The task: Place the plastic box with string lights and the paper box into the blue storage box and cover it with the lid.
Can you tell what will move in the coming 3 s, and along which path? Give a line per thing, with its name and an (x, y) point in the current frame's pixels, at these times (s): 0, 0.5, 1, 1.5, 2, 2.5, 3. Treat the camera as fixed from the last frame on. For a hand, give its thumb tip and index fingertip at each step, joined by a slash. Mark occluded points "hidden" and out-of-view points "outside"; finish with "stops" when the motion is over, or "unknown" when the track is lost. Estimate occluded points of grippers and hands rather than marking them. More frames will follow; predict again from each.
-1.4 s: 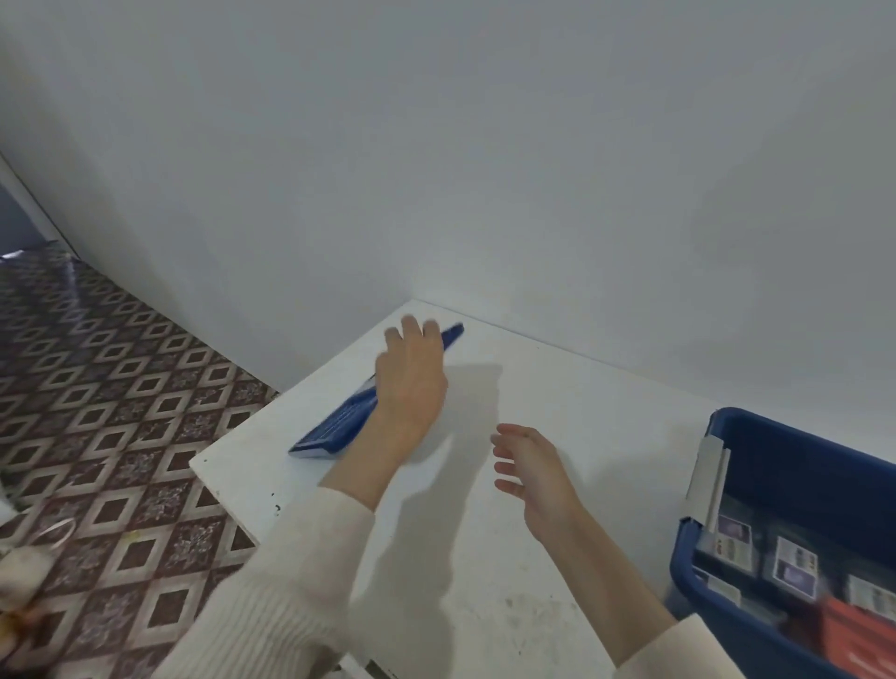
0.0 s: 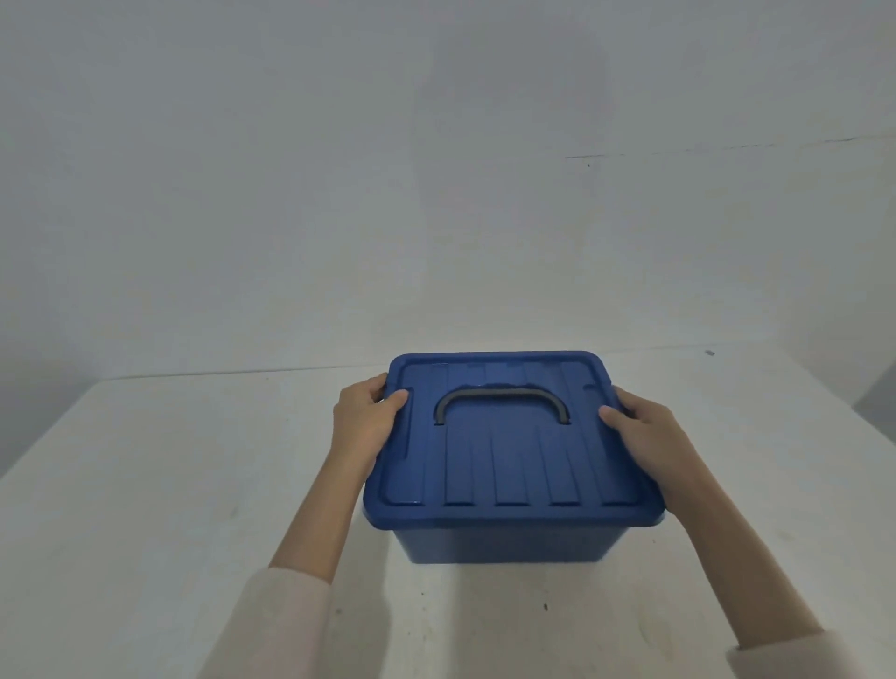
blue lid with dark handle: (507, 435) (497, 393) (498, 394) (500, 394) (501, 392) (493, 393) (503, 395)
blue storage box: (510, 532) (502, 480) stops
left hand: (402, 389)/(410, 375) (405, 356)/(408, 361) (408, 358)/(407, 386) (408, 374)/(406, 386) (406, 381)/(397, 408) (410, 426)/(396, 426) (453, 349)/(417, 316)
right hand: (606, 405)/(585, 400) (579, 365)/(576, 353) (573, 373)/(577, 376) (570, 374)/(580, 384) (408, 325)/(416, 322) (398, 338)/(424, 332) (542, 347)/(555, 318)

